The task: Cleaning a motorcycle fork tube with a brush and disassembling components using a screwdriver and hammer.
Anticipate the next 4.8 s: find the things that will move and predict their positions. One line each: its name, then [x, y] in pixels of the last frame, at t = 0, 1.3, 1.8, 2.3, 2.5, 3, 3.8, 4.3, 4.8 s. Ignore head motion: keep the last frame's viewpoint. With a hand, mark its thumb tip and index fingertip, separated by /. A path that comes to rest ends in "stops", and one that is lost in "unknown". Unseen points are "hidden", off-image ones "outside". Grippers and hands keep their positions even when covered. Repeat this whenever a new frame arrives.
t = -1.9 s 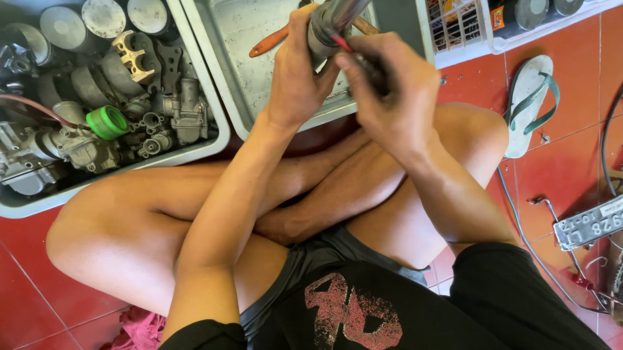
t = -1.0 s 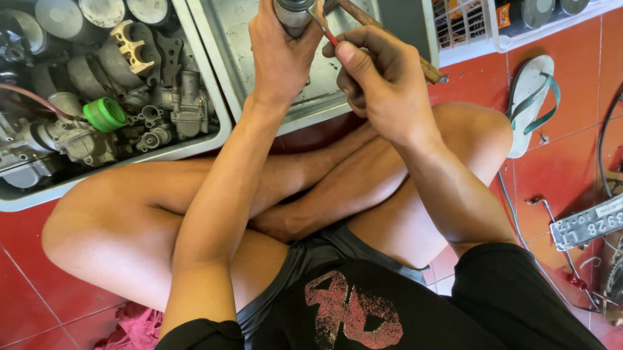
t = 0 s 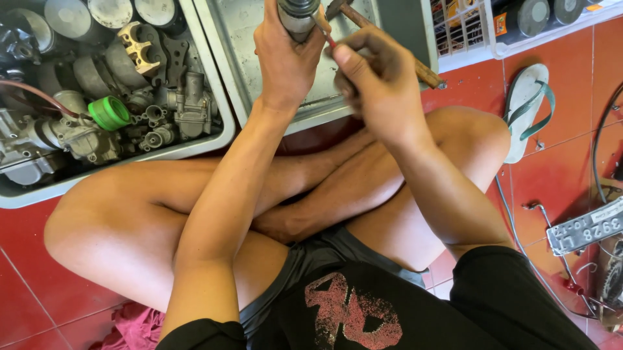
motorcycle fork tube: [298, 17] [311, 17] [334, 22] [305, 16] [305, 17] outside [301, 39] [293, 27] [280, 19]
clear-handled screwdriver with red shaft: [339, 52] [389, 3] hidden hidden hidden [348, 51] outside [392, 26] [348, 65]
black rubber seal ring: [298, 5] outside hidden hidden hidden hidden hidden hidden outside
left hand: [324, 22]/outside [338, 26]/outside [346, 43]/[332, 19] [334, 27]/[317, 9] [331, 26]/[315, 9] outside [321, 47]/[292, 20] [312, 41]/[291, 13] [311, 32]/[286, 9]
right hand: [337, 55]/[335, 55] [329, 20]/outside unknown

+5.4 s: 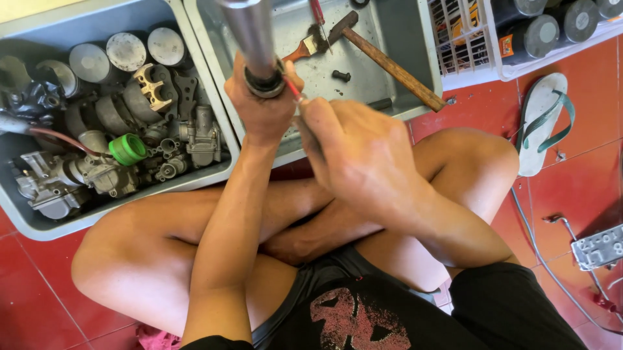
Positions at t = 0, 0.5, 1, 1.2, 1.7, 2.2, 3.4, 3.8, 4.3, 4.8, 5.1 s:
motorcycle fork tube: [262, 68] [238, 66] [264, 65] [270, 67] [273, 66] [279, 68] [284, 71] [276, 72] [299, 72] [319, 88] [313, 84]
clear-handled screwdriver with red shaft: [306, 117] [306, 116] [354, 83] [358, 79] [362, 78] [363, 79] outside [465, 31] [394, 105] [379, 125] [391, 125]
left hand: [296, 65]/[275, 62] [281, 64]/[267, 58] [297, 68]/[281, 58] [301, 72]/[284, 58] [302, 71]/[285, 47] [305, 74]/[289, 52] [310, 80]/[296, 67] [303, 78]/[287, 60] [323, 89]/[303, 68] [334, 101]/[314, 76] [329, 99]/[311, 75]
right hand: [306, 121]/[307, 106] [302, 127]/[305, 102] [343, 100]/[347, 74] [347, 97]/[351, 70] [354, 95]/[355, 69] [355, 95]/[357, 69] [479, 22]/outside [447, 35]/[460, 18] [374, 116]/[399, 94] [354, 135]/[369, 113] [371, 130]/[391, 118]

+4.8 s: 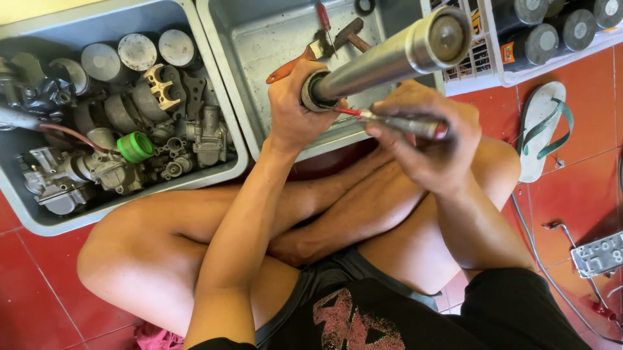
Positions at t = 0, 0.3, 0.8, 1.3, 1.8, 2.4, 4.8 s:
motorcycle fork tube: [331, 86] [325, 82] [322, 75] [347, 92] [335, 95] [357, 106] hidden
clear-handled screwdriver with red shaft: [391, 122] [404, 122] [394, 93] [374, 84] [356, 76] [404, 59] hidden
left hand: [345, 99]/[327, 74] [340, 97]/[324, 72] [336, 90]/[325, 74] [347, 120]/[343, 95] [334, 124]/[324, 107] [342, 134]/[356, 107] unknown
right hand: [366, 131]/[383, 110] [383, 127]/[405, 114] [375, 109]/[378, 91] [407, 95]/[407, 66] [389, 78]/[391, 57] [419, 42]/[411, 50] unknown

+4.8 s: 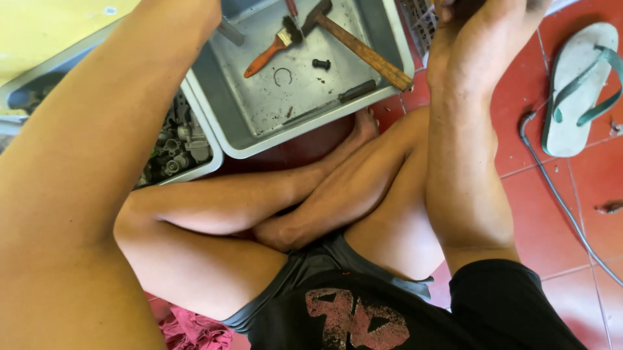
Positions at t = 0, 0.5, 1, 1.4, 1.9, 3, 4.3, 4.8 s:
motorcycle fork tube: hidden hidden [198, 32] [242, 69] [254, 90] [262, 93] [264, 95] [252, 101]
clear-handled screwdriver with red shaft: hidden hidden outside [369, 42] [287, 106] [244, 179] [256, 168] [272, 157]

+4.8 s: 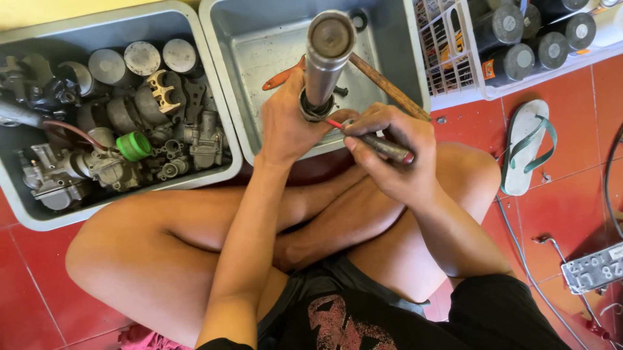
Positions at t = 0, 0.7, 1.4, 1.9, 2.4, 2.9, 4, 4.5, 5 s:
motorcycle fork tube: [319, 91] [330, 91] [333, 86] [340, 76] [352, 71] [355, 68] [329, 78] [268, 67] [294, 78]
clear-handled screwdriver with red shaft: [370, 141] [366, 147] [375, 141] [385, 126] [406, 114] [417, 105] [399, 111] [437, 17] [428, 4]
left hand: [351, 113]/[317, 86] [359, 116]/[330, 95] [344, 115]/[340, 65] [360, 97]/[332, 67] [363, 98]/[332, 69] [367, 102]/[324, 76] [356, 96]/[326, 69] [310, 78]/[300, 59] [326, 87]/[321, 71]
right hand: [346, 141]/[352, 136] [348, 138]/[352, 134] [354, 141]/[357, 131] [365, 127]/[373, 117] [386, 116]/[394, 105] [397, 109]/[405, 100] [383, 112]/[390, 98] [432, 9]/outside outside

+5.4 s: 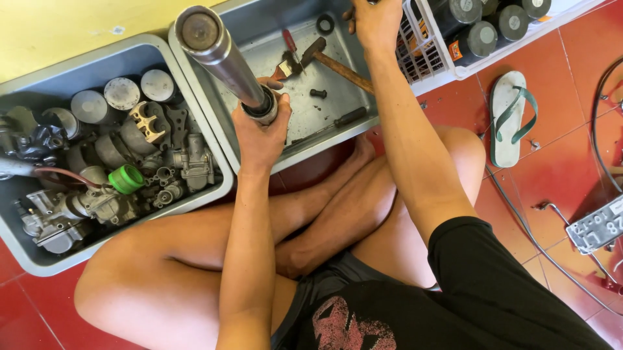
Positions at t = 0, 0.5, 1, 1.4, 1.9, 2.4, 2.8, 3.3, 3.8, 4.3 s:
motorcycle fork tube: [253, 95] [252, 93] [253, 96] [258, 90] [269, 89] [285, 89] [311, 96] [314, 109] [320, 101] [317, 99]
clear-handled screwdriver with red shaft: [372, 3] outside outside [356, 24] [371, 45] [344, 91] [378, 66] [341, 80] [348, 74] hidden
left hand: [284, 97]/[280, 84] [285, 97]/[277, 83] [285, 98]/[278, 84] [289, 97]/[280, 84] [294, 96]/[281, 101] [301, 104]/[289, 82] [330, 117]/[293, 100] [319, 125]/[300, 108] [325, 108]/[306, 102] [320, 106]/[296, 97]
right hand: outside [355, 2]/outside outside [365, 10]/[356, 5] [357, 48]/[362, 41] [340, 89]/[348, 80] [371, 63]/[377, 56] [365, 68]/[371, 58] [369, 62]/[374, 51] [371, 56]/[372, 52]

